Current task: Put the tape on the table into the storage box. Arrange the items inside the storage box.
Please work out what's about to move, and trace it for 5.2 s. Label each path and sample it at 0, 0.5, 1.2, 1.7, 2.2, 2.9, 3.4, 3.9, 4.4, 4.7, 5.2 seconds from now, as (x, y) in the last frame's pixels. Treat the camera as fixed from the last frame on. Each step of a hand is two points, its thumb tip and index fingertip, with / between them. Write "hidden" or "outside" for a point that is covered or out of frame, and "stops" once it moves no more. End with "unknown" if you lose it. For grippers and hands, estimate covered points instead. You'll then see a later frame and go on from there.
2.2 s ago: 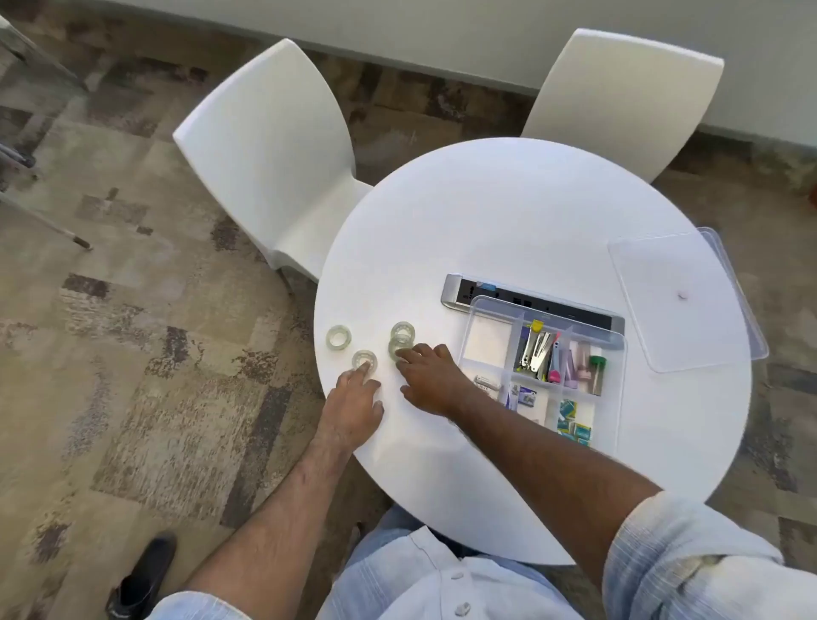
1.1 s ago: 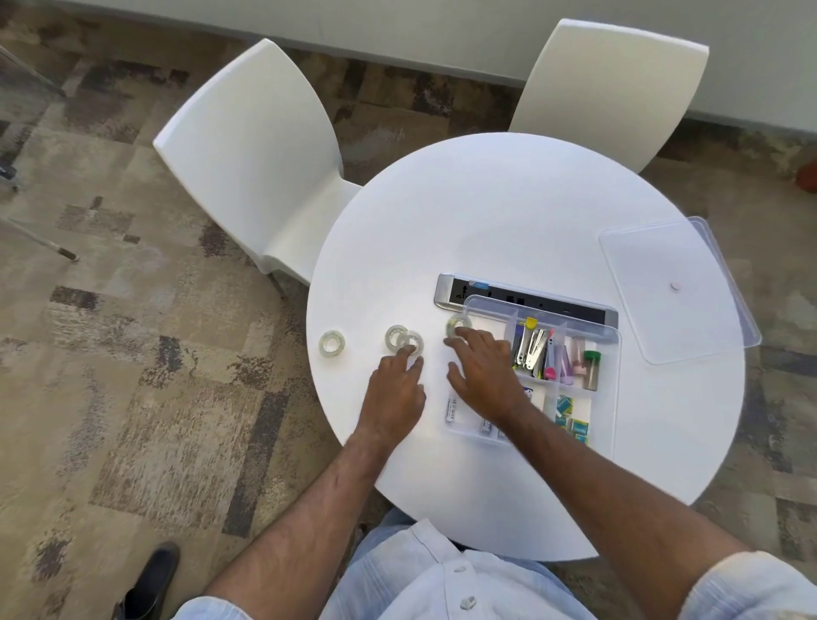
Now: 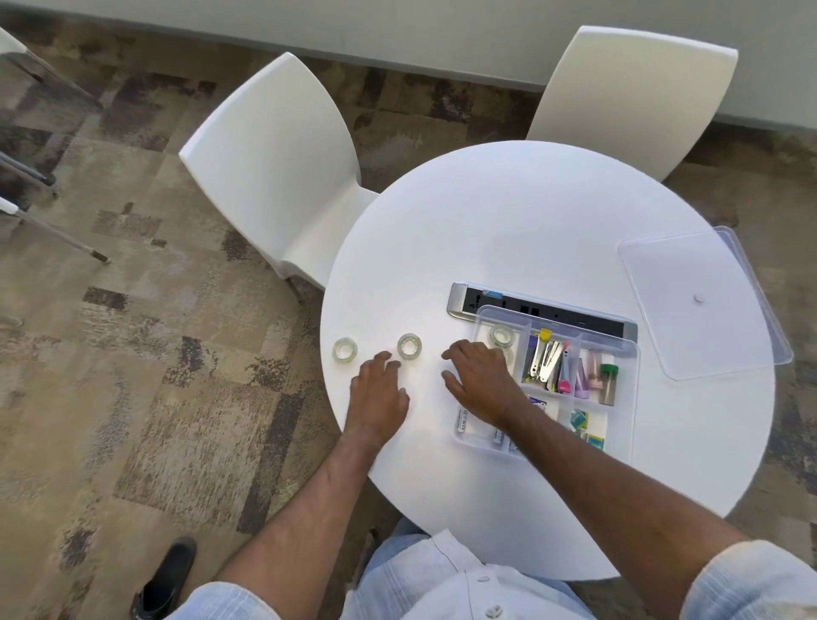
clear tape roll: (345, 349) (344, 349) (406, 338) (488, 345) (481, 362) stops
clear tape roll: (410, 345) (407, 345) (466, 328) (511, 341) (516, 352) (507, 350) (501, 348) (504, 349) (503, 356) (497, 345) (489, 347)
left hand: (400, 395)/(394, 368) (361, 386)/(354, 377) (417, 378)/(409, 361) (485, 392)/(483, 375) (426, 380)/(418, 358) (423, 376)/(405, 342) stops
right hand: (449, 374)/(449, 361) (408, 383)/(414, 367) (457, 365)/(457, 343) (528, 369)/(518, 363) (517, 360)/(512, 354) (492, 360)/(487, 351) (508, 343)/(508, 339) (506, 358)/(509, 332) (509, 351)/(510, 339) (499, 339)/(504, 332) (485, 345)/(487, 339)

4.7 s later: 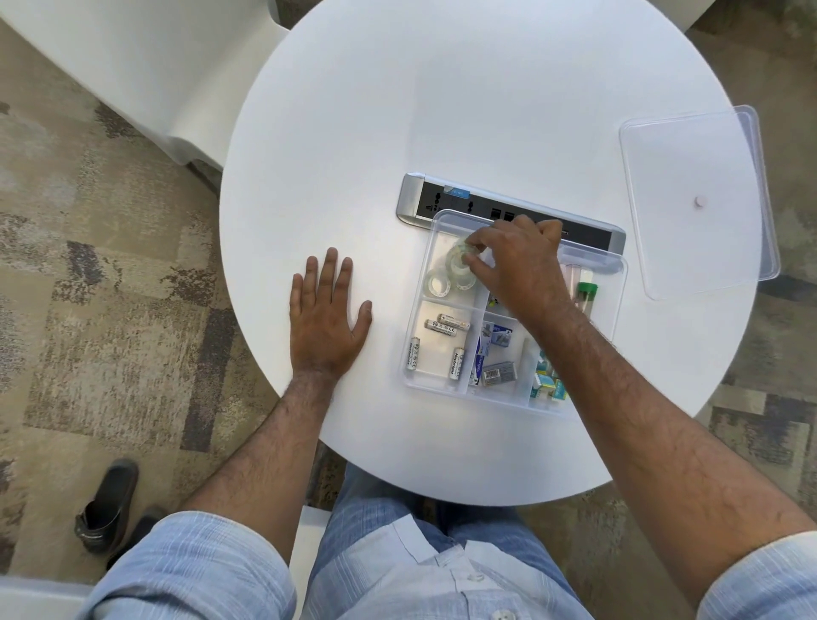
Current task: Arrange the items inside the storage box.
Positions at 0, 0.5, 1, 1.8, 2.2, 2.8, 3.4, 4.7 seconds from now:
clear tape roll: (461, 262) (450, 264) (458, 262) (477, 241) (466, 248) (459, 256) (475, 245) (443, 251)
right hand: (465, 256)/(471, 246) (445, 263)/(448, 254) (468, 278)/(468, 260) (488, 255)/(483, 238) (465, 261)/(464, 239) (457, 259)/(462, 243) (466, 248)/(477, 238) (452, 277)/(438, 259)

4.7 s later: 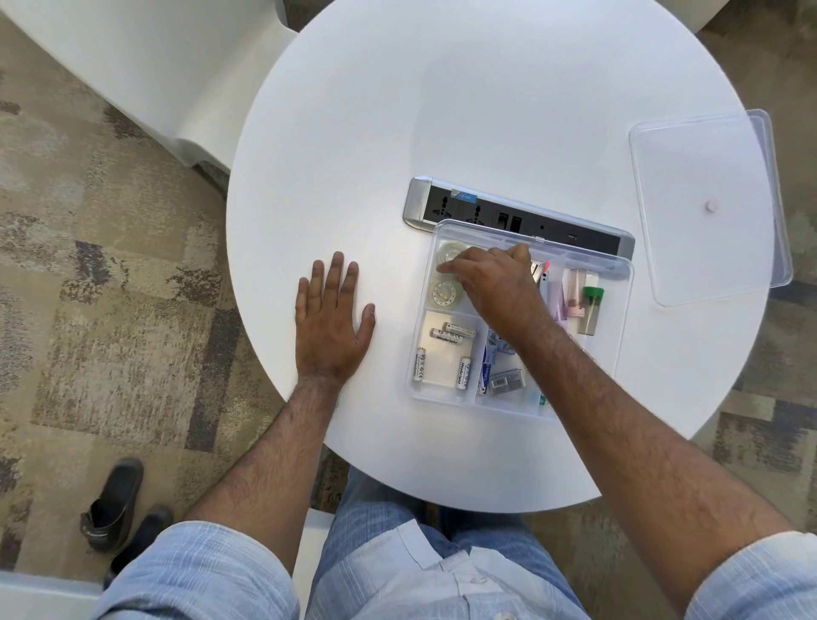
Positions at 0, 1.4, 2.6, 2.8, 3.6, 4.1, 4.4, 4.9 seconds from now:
left hand: (364, 305)/(345, 263) (363, 305)/(345, 263) (363, 305)/(345, 263) (363, 305)/(345, 264) (363, 305)/(345, 263) (364, 305)/(346, 264) (365, 306)/(347, 264) (410, 258)/(385, 224)
right hand: (459, 282)/(445, 264) (465, 273)/(459, 254) (453, 274)/(470, 278) (452, 276)/(471, 281) (461, 305)/(470, 296) (482, 287)/(479, 289) (488, 288)/(490, 275) (586, 311)/(602, 289)

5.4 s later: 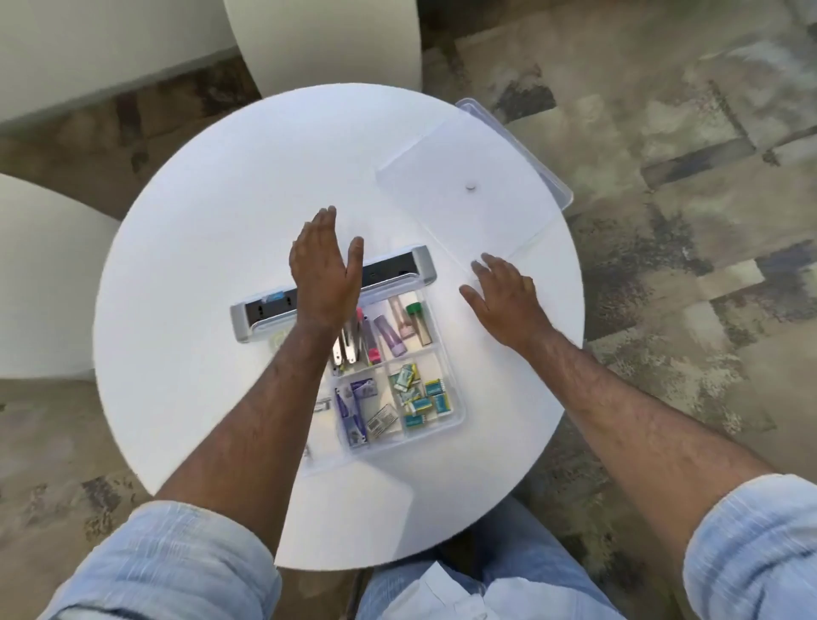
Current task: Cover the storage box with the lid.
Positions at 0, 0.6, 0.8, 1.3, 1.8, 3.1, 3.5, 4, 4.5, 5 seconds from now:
clear plastic lid: (471, 187) (497, 210) (511, 225) (522, 229) (543, 223) (371, 364) (366, 378) (366, 370) stops
left hand: (352, 243)/(328, 216) (446, 218)/(425, 182) (452, 221)/(429, 188) (459, 190)/(449, 179) (473, 189)/(477, 185) (218, 374)/(210, 332) (253, 405)/(235, 370) (268, 395)/(245, 360) (270, 400)/(251, 366) (282, 462)/(271, 443)
right hand: (468, 289)/(478, 266) (521, 316)/(525, 305) (539, 330)/(541, 319) (546, 339)/(545, 326) (589, 321)/(588, 310) (469, 377)/(464, 355) (447, 383)/(449, 360) (441, 374)/(443, 351) (447, 379)/(448, 356) (460, 404)/(459, 389)

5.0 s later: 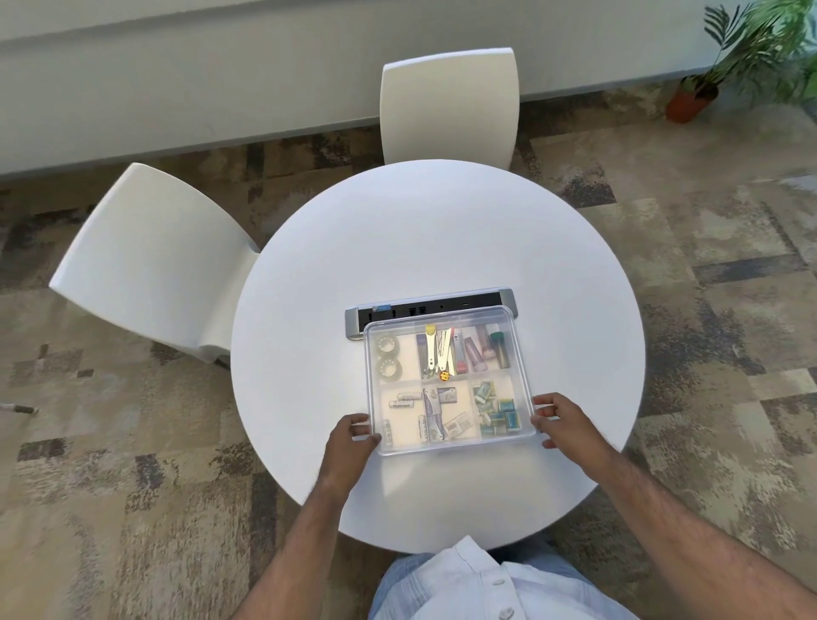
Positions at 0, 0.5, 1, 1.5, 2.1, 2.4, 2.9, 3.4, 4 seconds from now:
left hand: (376, 438)/(368, 422) (374, 449)/(370, 445) (374, 423)/(369, 415) (365, 348)/(363, 340) (365, 333)/(365, 339) (364, 346)/(368, 347) (368, 389)/(373, 386) (429, 434)/(384, 379) (454, 416)/(409, 368)
right hand: (534, 418)/(533, 406) (539, 425)/(535, 417) (534, 409)/(530, 398) (513, 335)/(514, 334) (509, 312)/(512, 320) (515, 327)/(513, 327) (528, 375)/(524, 376) (474, 430)/(492, 366) (455, 420)/(465, 370)

